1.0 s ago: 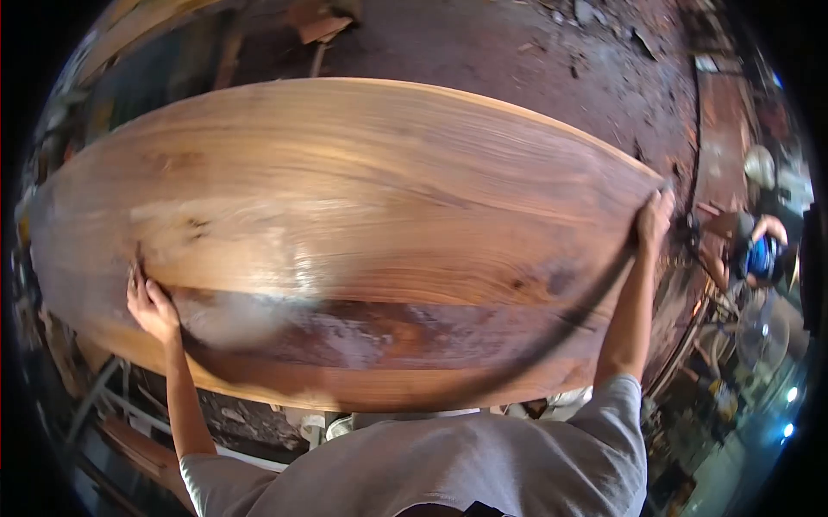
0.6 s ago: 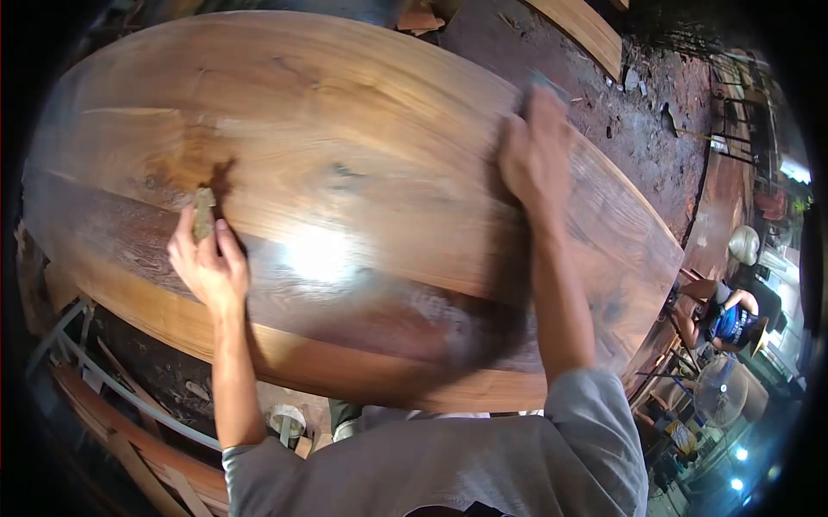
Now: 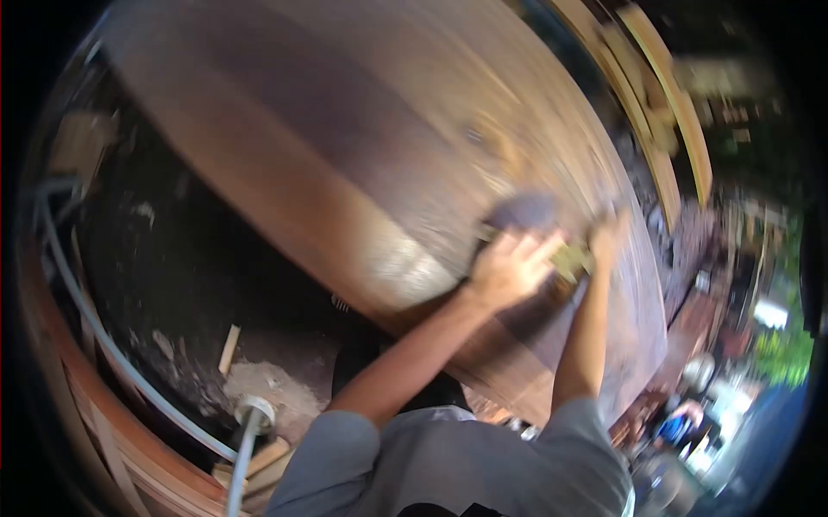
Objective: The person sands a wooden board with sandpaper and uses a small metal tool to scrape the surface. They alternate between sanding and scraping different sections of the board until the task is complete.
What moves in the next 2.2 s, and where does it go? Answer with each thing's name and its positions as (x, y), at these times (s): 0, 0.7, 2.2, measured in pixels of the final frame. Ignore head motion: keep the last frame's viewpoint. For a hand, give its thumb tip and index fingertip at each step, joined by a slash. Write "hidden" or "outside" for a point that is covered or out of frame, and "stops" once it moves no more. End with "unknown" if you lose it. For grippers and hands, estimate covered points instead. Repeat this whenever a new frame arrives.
yellowish folded sandpaper: (569, 261) (156, 303) hidden
small metal scraper: (611, 211) (532, 125) hidden
left hand: (544, 263)/(544, 252) (154, 309)/(151, 300) unknown
right hand: (593, 208)/(606, 196) (508, 125)/(544, 125) unknown

